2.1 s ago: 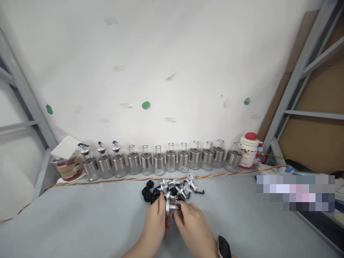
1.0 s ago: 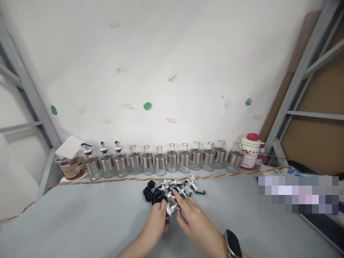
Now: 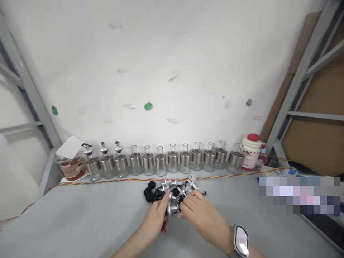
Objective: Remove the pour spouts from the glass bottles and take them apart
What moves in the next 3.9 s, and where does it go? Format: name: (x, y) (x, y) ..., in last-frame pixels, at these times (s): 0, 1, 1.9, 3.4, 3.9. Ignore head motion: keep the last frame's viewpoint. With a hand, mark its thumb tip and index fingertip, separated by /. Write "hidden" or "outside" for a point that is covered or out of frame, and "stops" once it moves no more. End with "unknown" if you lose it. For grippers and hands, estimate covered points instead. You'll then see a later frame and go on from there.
silver pour spout: (173, 206) (174, 207) (176, 209) (184, 207) (181, 210)
left hand: (171, 194)/(170, 213) (168, 194)/(170, 209) (173, 205)/(175, 200) (160, 190)/(161, 188) (172, 203)/(174, 211)
right hand: (178, 212)/(183, 215) (175, 213)/(173, 210) (179, 214)/(175, 209) (180, 211)/(179, 202) (176, 216)/(177, 187)

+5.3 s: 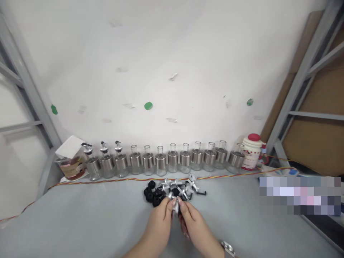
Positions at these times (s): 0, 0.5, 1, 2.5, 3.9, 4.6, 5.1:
left hand: (173, 200)/(175, 212) (170, 202)/(170, 213) (171, 208)/(173, 212) (171, 207)/(172, 214) (172, 209)/(173, 216) (177, 215)/(176, 217) (175, 213)/(175, 217)

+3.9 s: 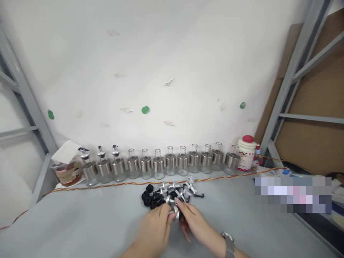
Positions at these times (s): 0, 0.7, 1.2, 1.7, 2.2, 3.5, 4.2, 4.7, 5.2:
silver pour spout: (175, 213) (177, 215) (176, 213) (177, 213) (176, 212) (175, 211) (174, 207) (171, 208) (154, 199)
black spout stopper: hidden hidden (181, 217) hidden hidden (181, 212) (180, 210) (177, 210) (184, 205)
left hand: (169, 213)/(171, 220) (175, 218)/(174, 220) (173, 217)/(173, 221) (174, 217)/(173, 219) (171, 214)/(171, 221) (172, 216)/(171, 221) (170, 202)/(169, 221) (169, 198)/(164, 220) (155, 191)/(147, 206)
right hand: (176, 198)/(175, 215) (176, 199)/(177, 221) (177, 199)/(177, 220) (177, 196)/(186, 220) (178, 197)/(177, 217) (178, 197)/(178, 204) (182, 203)/(179, 195) (182, 207)/(179, 196) (184, 201)/(185, 197)

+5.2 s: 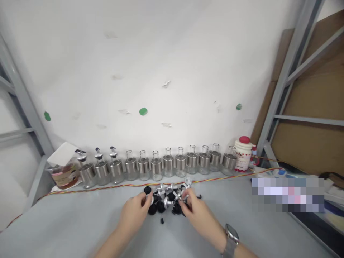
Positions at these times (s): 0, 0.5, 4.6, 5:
silver pour spout: (151, 201) (160, 221) (160, 210) (160, 210)
black spout stopper: (181, 206) (174, 219) stops
left hand: (153, 193)/(144, 208) (162, 215)/(150, 224) (99, 155)/(96, 151) (120, 166)/(109, 160)
right hand: (182, 202)/(182, 198) (178, 222)/(175, 216) (215, 178)/(219, 154) (197, 186)/(197, 168)

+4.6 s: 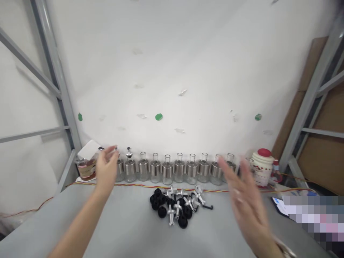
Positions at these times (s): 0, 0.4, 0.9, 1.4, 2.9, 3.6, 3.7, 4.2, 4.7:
glass bottle with steel sleeve: (130, 169) (131, 168) (131, 168) (148, 180) (159, 198) (127, 175) (127, 174) (130, 175) (130, 174)
silver pour spout: (129, 153) (129, 154) (129, 155) (177, 198) (182, 229) (189, 226) (187, 228) (186, 237) (187, 239)
left hand: (120, 154)/(117, 150) (134, 166)/(125, 159) (134, 167)/(124, 162) (152, 189)/(157, 182) (172, 207)/(178, 207) (136, 176)/(128, 170) (136, 175)/(127, 169) (139, 178)/(125, 169) (135, 179)/(123, 173)
right hand: (230, 188)/(235, 164) (210, 194)/(210, 177) (204, 198)/(204, 180) (198, 194)/(181, 206) (182, 243)/(178, 239) (192, 228)/(183, 218) (189, 233)/(182, 224) (186, 240)/(180, 233) (186, 242)/(180, 235)

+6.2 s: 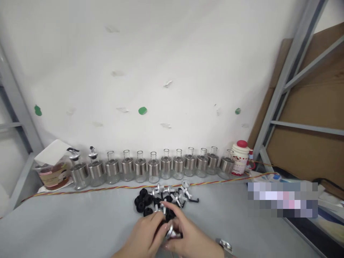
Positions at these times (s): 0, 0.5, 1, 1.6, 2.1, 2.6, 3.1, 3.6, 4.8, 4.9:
silver pour spout: (170, 231) (162, 218) (163, 224) (162, 215) (157, 217) (146, 206) (143, 204) (164, 229) (156, 208) (159, 213)
left hand: (167, 224)/(166, 230) (157, 212)/(155, 221) (161, 220)/(160, 218) (162, 218)/(163, 205) (161, 211)/(159, 223) (146, 193)/(149, 210) (144, 191)/(147, 196) (175, 241)/(163, 228) (162, 214)/(160, 210) (164, 222)/(161, 210)
right hand: (165, 253)/(162, 204) (168, 237)/(164, 217) (167, 236)/(167, 237) (167, 231)/(167, 235) (169, 230)/(163, 227) (167, 236)/(170, 242) (179, 200)/(178, 186) (169, 224)/(165, 212) (184, 195)/(185, 201) (183, 194)/(184, 202)

